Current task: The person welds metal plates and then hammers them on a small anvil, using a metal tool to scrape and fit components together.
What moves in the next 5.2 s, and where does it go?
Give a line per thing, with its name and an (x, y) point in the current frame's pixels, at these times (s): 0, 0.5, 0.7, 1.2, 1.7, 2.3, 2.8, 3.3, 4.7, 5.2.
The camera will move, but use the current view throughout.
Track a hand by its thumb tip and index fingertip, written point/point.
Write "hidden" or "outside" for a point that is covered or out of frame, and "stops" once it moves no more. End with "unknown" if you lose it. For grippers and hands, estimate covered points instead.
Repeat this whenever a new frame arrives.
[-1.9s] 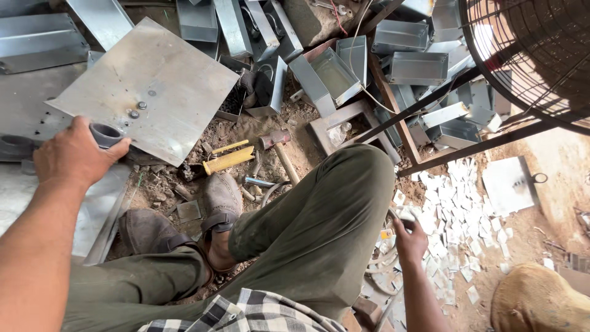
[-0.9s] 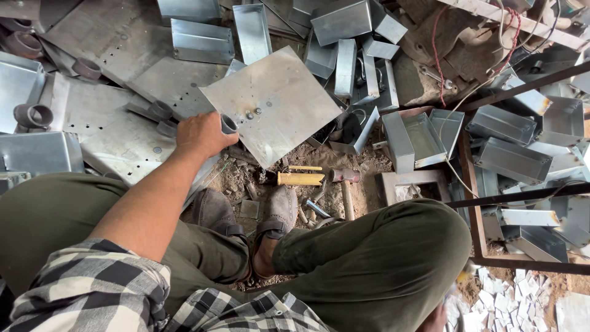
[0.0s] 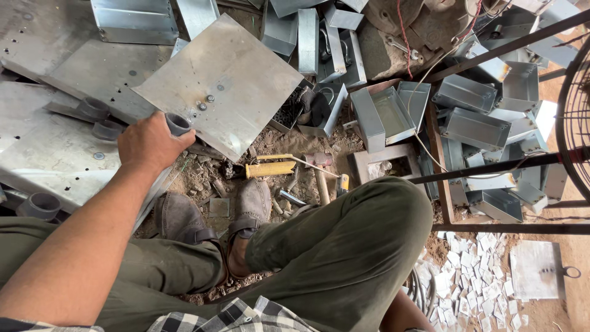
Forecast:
yellow and black welding electrode holder: (343, 185) (340, 188) (340, 188) (340, 188) (340, 188) (340, 188) (340, 188) (340, 188) (340, 188) (386, 139)
small metal rivet: hidden hidden hidden hidden hidden (310, 72) (180, 114) stops
right hand: (355, 219)/(353, 220) (353, 163)/(352, 155) (324, 126)/(318, 118) (284, 116)/(277, 110) (283, 114)/(281, 114) (302, 80)/(306, 78) (188, 116)/(191, 112) (213, 108)/(215, 104) (363, 208)/(357, 207) (403, 149)/(389, 142)

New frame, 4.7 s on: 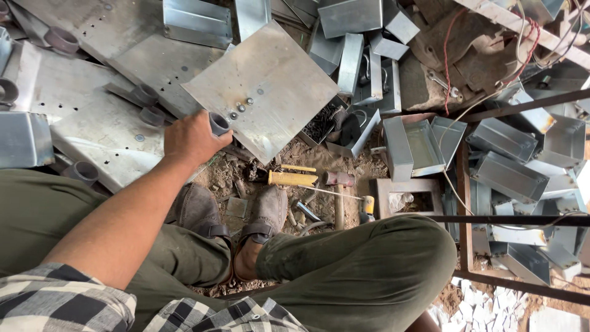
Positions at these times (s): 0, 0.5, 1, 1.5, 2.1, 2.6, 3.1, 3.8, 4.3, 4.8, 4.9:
yellow and black welding electrode holder: (367, 209) (419, 170) (403, 140) (300, 179) stops
left hand: (232, 134)/(208, 126) (231, 134)/(208, 128) (232, 136)/(212, 125) (237, 136)/(215, 126) (237, 139)/(216, 129) (236, 138)/(216, 129) (236, 137)/(217, 129) (232, 139)/(222, 129) (237, 134)/(217, 125) stops
right hand: (381, 233)/(374, 231) (434, 182)/(420, 173) (381, 163)/(402, 135) (280, 197)/(306, 187) (281, 197)/(303, 185) (279, 199)/(302, 185) (279, 198)/(303, 185) (279, 197)/(302, 186) (278, 195)/(303, 183) stops

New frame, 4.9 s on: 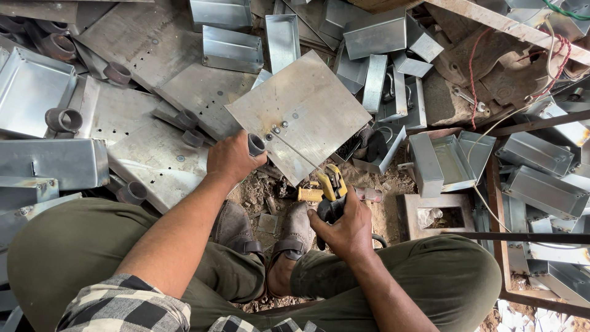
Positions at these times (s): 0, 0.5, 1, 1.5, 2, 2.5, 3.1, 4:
yellow and black welding electrode holder: (334, 196) (330, 195) (329, 195) (336, 195) (329, 196) (352, 192) (330, 195) (337, 193)
right hand: (309, 212)/(333, 199) (308, 213)/(332, 201) (307, 214)/(329, 202) (313, 211)/(336, 199) (307, 213)/(330, 201) (324, 206)/(348, 191) (310, 213)/(331, 200) (313, 209)/(338, 194)

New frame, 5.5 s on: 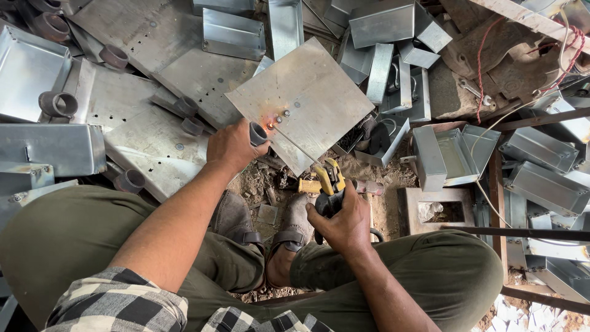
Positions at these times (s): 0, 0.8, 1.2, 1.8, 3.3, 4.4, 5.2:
yellow and black welding electrode holder: (330, 190) (335, 190) (330, 190) (344, 187) (339, 188) (334, 189) (332, 188)
right hand: (310, 207)/(331, 194) (313, 205)/(337, 193) (308, 208)/(327, 194) (319, 200)/(344, 186) (315, 203)/(338, 190) (313, 203)/(336, 191) (312, 208)/(332, 192)

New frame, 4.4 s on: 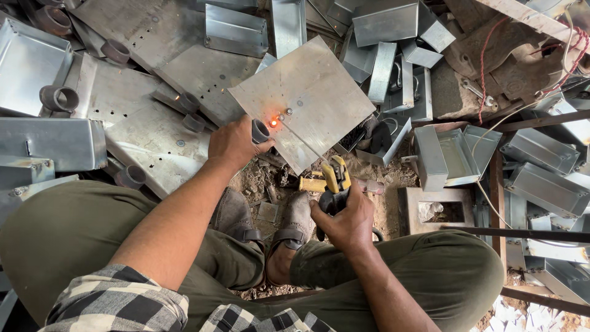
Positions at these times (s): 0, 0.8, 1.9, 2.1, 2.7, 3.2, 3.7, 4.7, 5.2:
square steel plate with pipe ring: (302, 103) (303, 102) (304, 104) (304, 104) (303, 103) (291, 94) (299, 95) (293, 100) (300, 102)
yellow and black welding electrode holder: (336, 187) (334, 186) (335, 187) (335, 187) (398, 180) (553, 269) hidden hidden hidden
wooden-handled hammer: (372, 190) (372, 190) (372, 190) (372, 190) (372, 190) (372, 190) (372, 190) (372, 190) (412, 188)
left hand: (274, 143)/(251, 128) (270, 144)/(255, 132) (275, 145)/(250, 128) (275, 145)/(250, 129) (273, 146)/(250, 128) (264, 140)/(240, 118) (266, 143)/(231, 126) (261, 148)/(229, 134) (267, 147)/(241, 134)
right hand: (314, 202)/(337, 190) (313, 206)/(334, 191) (313, 204)/(335, 192) (312, 203)/(334, 193) (369, 185)/(390, 178) (511, 261)/(546, 262) (400, 272)/(400, 274) (380, 229)/(383, 224) (384, 238)/(383, 238)

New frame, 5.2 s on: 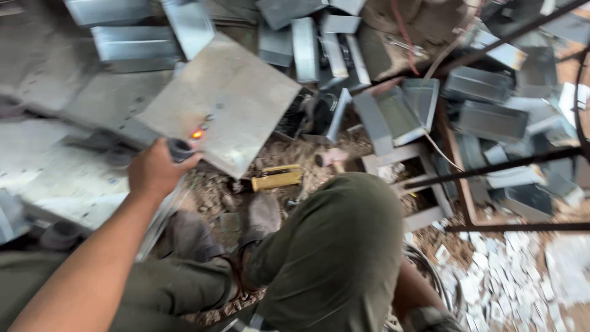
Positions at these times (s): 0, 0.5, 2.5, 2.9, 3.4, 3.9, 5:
square steel plate with pipe ring: (219, 103) (206, 108) (202, 117) (196, 112) (200, 115) (197, 117) (201, 110)
wooden-handled hammer: (335, 162) (370, 48) (278, 13) (209, 142) outside (292, 5) (218, 138)
left hand: (199, 158)/(169, 153) (188, 159)/(158, 149) (185, 165)/(157, 161) (184, 168)/(155, 163) (184, 169)/(156, 166) (178, 164)/(150, 157) (181, 168)/(152, 159)
right hand: (346, 212)/(346, 212) (364, 85)/(356, 91) (247, 90)/(277, 93) (216, 168)/(238, 173) (274, 65)/(274, 56) (277, 86)/(284, 93) (222, 156)/(243, 161)

